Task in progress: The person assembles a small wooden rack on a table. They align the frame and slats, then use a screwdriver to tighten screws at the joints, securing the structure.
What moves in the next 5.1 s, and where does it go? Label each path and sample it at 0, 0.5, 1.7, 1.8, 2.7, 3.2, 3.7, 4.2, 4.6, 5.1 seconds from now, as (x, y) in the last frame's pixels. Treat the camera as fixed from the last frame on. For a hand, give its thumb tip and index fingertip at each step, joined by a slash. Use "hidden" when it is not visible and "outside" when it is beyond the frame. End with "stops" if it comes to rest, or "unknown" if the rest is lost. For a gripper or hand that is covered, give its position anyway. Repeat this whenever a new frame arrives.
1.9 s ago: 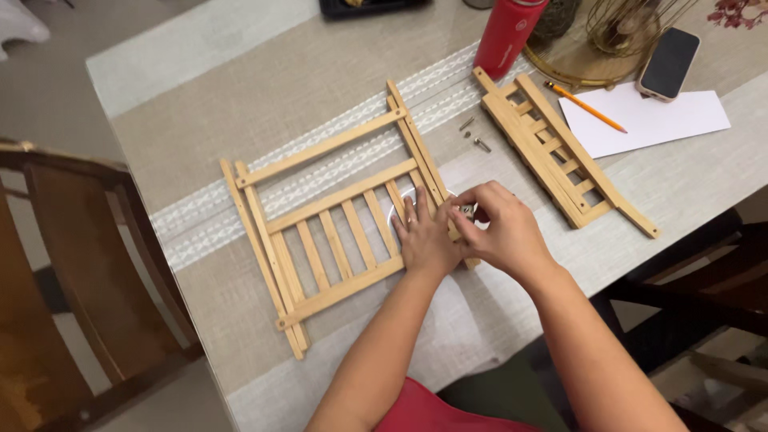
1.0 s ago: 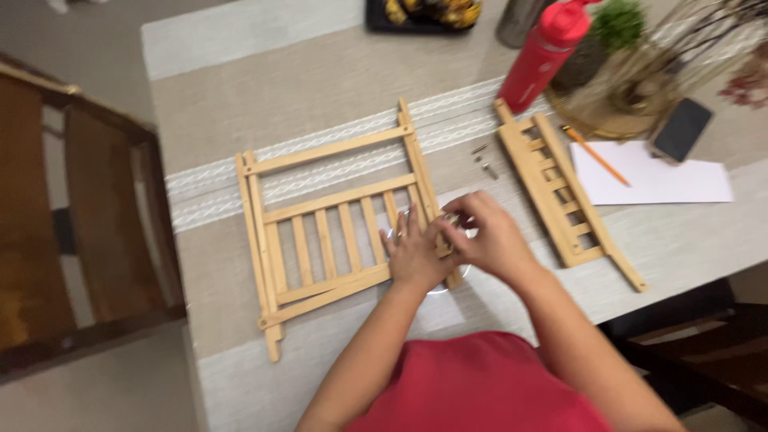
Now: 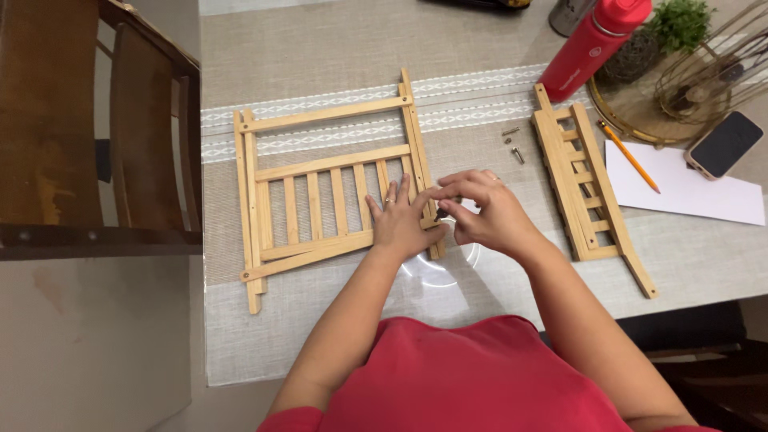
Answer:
stubby black screwdriver: (444, 208) (441, 210) (430, 200) (426, 196) (443, 204) (448, 204) (442, 205) (440, 209) (441, 199) (440, 200)
left hand: (446, 232)/(433, 186) (442, 238)/(431, 191) (437, 211)/(432, 187) (439, 209)/(430, 187) (455, 218)/(452, 198) (449, 216)/(448, 193) (449, 217)/(443, 192) stops
right hand: (444, 206)/(435, 191) (441, 210)/(441, 197) (442, 201)/(430, 188) (439, 201)/(434, 187) (459, 209)/(454, 199) (461, 213)/(445, 194) (450, 210)/(447, 197) (446, 207)/(449, 194) (441, 206)/(445, 192) (442, 201)/(446, 184)

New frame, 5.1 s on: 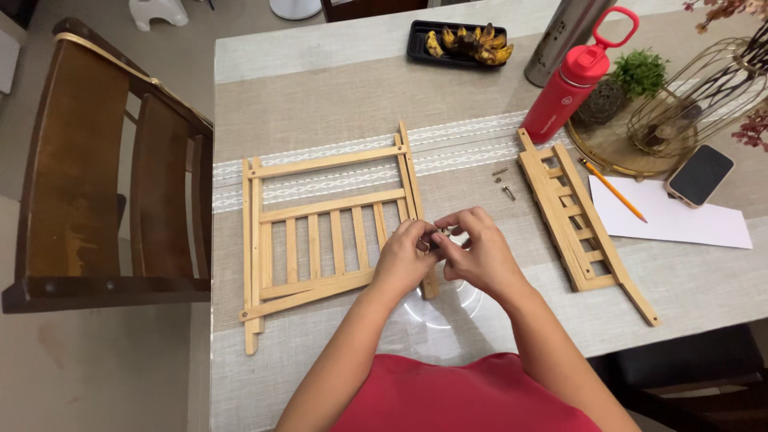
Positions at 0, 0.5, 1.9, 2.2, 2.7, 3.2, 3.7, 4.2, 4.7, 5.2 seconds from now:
left hand: (444, 250)/(434, 233) (443, 250)/(440, 232) (442, 252)/(438, 234) (440, 254)/(436, 232) (443, 252)/(434, 238) (440, 258)/(433, 232) (404, 273)/(395, 253) (401, 274)/(392, 259) stops

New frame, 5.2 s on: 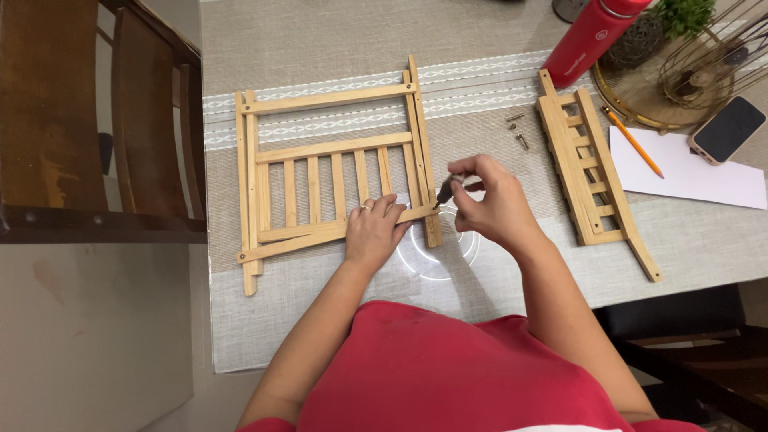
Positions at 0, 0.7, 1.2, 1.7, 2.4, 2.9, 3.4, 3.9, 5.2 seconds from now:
left hand: (408, 225)/(400, 208) (409, 225)/(402, 207) (443, 204)/(442, 180) (450, 206)/(445, 185) (456, 203)/(443, 182) (454, 202)/(441, 184) (459, 202)/(447, 183) (451, 204)/(441, 187) (443, 204)/(435, 186)
right hand: (452, 187)/(454, 171) (441, 189)/(447, 172) (456, 195)/(444, 181) (456, 192)/(446, 182) (449, 190)/(450, 175) (448, 186)/(452, 169) (453, 181)/(456, 166) (446, 188)/(451, 172) (435, 194)/(440, 175)

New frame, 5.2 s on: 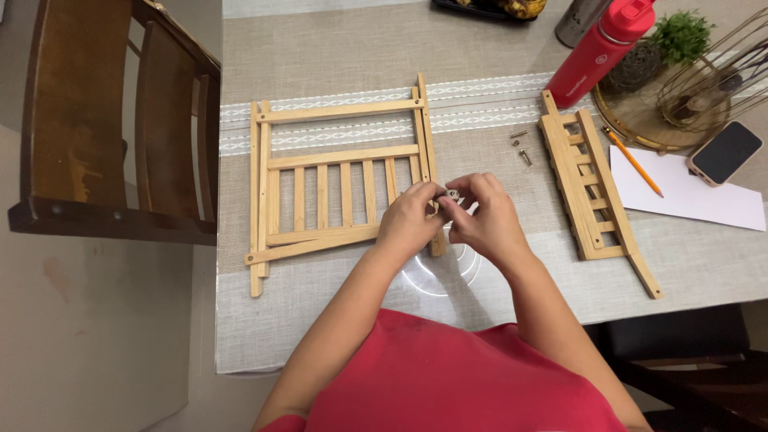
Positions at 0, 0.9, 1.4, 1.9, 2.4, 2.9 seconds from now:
left hand: (448, 214)/(441, 197) (425, 230)/(420, 216) (425, 231)/(421, 218) (425, 231)/(421, 217) (425, 231)/(421, 218) (434, 233)/(430, 207)
right hand: (441, 203)/(446, 185) (446, 202)/(450, 180) (446, 207)/(448, 198) (460, 205)/(457, 193) (450, 205)/(453, 191) (460, 205)/(460, 189)

